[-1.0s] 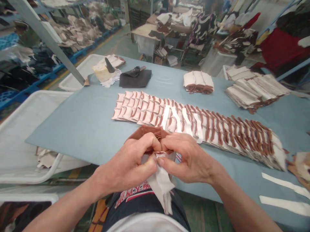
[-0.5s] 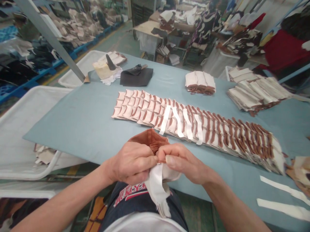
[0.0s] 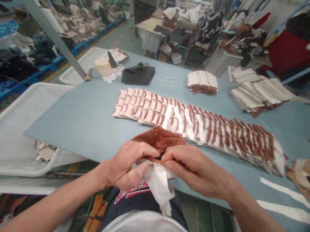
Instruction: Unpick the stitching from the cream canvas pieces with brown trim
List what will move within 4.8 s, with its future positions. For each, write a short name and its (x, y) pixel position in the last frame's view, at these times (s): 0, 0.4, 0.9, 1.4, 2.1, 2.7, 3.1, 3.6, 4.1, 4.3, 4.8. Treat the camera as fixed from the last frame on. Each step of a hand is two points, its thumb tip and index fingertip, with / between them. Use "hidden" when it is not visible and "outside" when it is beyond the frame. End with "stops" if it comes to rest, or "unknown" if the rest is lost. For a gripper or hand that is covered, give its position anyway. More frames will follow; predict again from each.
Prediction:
cream canvas piece with brown lining: (158, 168) (157, 166) (160, 167) (152, 174) (161, 187) (165, 201) (169, 214) (171, 215) (169, 211) (168, 206) (169, 197)
left hand: (149, 163)/(159, 161) (158, 164)/(148, 168) (168, 181)/(149, 181) (151, 179)/(128, 181) (146, 146)/(141, 135) (179, 163)/(169, 169) (189, 171)/(171, 177) (182, 182)/(169, 178) (182, 178)/(165, 177) (176, 173)/(163, 173) (177, 165)/(164, 166)
right hand: (164, 162)/(167, 173) (168, 165)/(165, 172) (165, 173)/(168, 186) (164, 166)/(169, 164) (184, 160)/(195, 166) (179, 165)/(189, 165) (183, 173)/(188, 175) (182, 167)/(186, 171) (182, 173)/(182, 168) (182, 168)/(183, 168) (181, 156)/(181, 162)

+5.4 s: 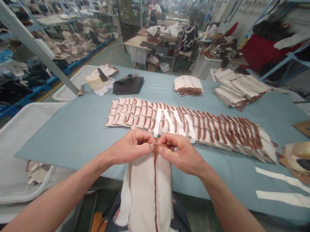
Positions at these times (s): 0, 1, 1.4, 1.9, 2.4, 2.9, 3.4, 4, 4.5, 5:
cream canvas piece with brown lining: (150, 182) (147, 190) (145, 194) (153, 190) (154, 188) (151, 185) (148, 189) (157, 195) (156, 195) (151, 203)
left hand: (155, 149)/(149, 155) (156, 155)/(147, 161) (142, 157)/(143, 163) (150, 158)/(149, 162) (152, 155)/(151, 159) (152, 158)/(144, 164) (148, 165)/(143, 163) (163, 178)/(142, 181) (129, 171)/(116, 171) (143, 171)/(144, 175)
right hand: (159, 149)/(162, 153) (159, 155)/(160, 161) (157, 157)/(156, 162) (161, 162)/(164, 163) (162, 153)/(164, 160) (162, 155)/(159, 162) (158, 164)/(157, 172) (174, 171)/(176, 167) (175, 177)/(179, 167) (147, 182)/(162, 182)

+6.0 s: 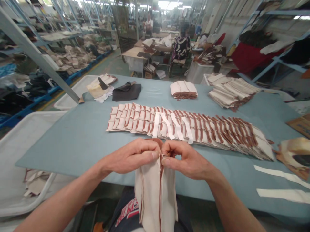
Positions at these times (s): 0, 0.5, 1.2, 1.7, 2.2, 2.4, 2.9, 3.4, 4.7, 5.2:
cream canvas piece with brown lining: (156, 186) (159, 181) (154, 182) (155, 181) (163, 177) (164, 175) (157, 175) (147, 182) (158, 188) (166, 189)
left hand: (161, 154)/(152, 167) (168, 155)/(151, 162) (149, 154)/(150, 160) (147, 153)/(145, 162) (161, 177)/(165, 159) (158, 180)/(168, 157) (157, 164)/(150, 168) (152, 167)/(136, 177) (164, 166)/(157, 169) (170, 164)/(164, 170)
right hand: (160, 161)/(168, 162) (161, 154)/(166, 158) (158, 156)/(163, 158) (156, 159)/(162, 161) (162, 151)/(165, 165) (164, 151)/(168, 163) (160, 163)/(162, 174) (157, 162)/(163, 168) (167, 160)/(172, 163) (172, 163)/(180, 165)

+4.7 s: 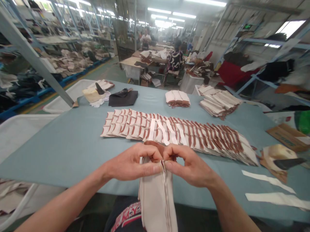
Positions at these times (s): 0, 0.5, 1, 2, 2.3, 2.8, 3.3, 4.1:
cream canvas piece with brown lining: (157, 190) (164, 191) (161, 190) (156, 178) (155, 188) (150, 181) (159, 187) (162, 178)
left hand: (163, 169)/(156, 172) (168, 167)/(162, 173) (171, 158)/(158, 166) (158, 153)/(156, 166) (156, 156)/(151, 169) (154, 161)/(151, 169) (158, 170)/(157, 179) (159, 165)/(151, 176)
right hand: (164, 163)/(169, 166) (169, 166)/(176, 168) (166, 157)/(170, 160) (161, 169)/(157, 162) (160, 181)/(158, 168) (153, 169)/(153, 170) (160, 168)/(158, 162) (163, 158)/(165, 165)

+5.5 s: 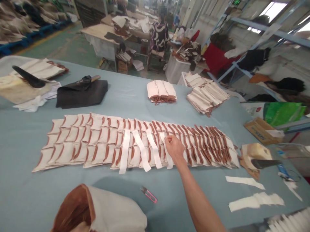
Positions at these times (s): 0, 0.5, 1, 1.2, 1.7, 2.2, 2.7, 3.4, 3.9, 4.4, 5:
cream canvas piece with brown lining: hidden hidden (102, 225) outside hidden hidden hidden hidden hidden outside outside
white fabric strip: (167, 148) (167, 149) (163, 175) outside outside hidden hidden outside hidden outside (159, 221)
right hand: (166, 138)/(168, 139) (161, 138)/(164, 138) (166, 169)/(164, 174) outside unknown

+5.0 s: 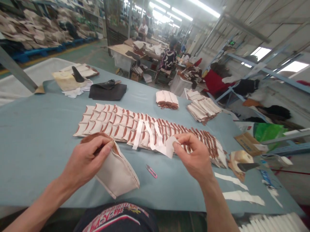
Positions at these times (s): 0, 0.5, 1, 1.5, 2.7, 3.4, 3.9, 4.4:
cream canvas piece with brown lining: (114, 166) (125, 185) (139, 193) (135, 194) (129, 197) (122, 189) (132, 184) (127, 176)
white fabric strip: (167, 147) (172, 142) (164, 153) (161, 147) (140, 181) (139, 174) (144, 171) (159, 170)
left hand: (113, 145)/(113, 151) (139, 159)/(143, 149) (152, 163)/(151, 164) (142, 168)/(137, 174) (138, 172)/(133, 180) (113, 158)/(123, 166) (129, 164)/(129, 176) (130, 165)/(133, 179)
right hand: (174, 139)/(175, 142) (175, 135)/(181, 139) (173, 136)/(177, 141) (165, 143)/(167, 145) (136, 174)/(137, 166) (143, 168)/(142, 175) (147, 169)/(146, 173) (158, 162)/(159, 171)

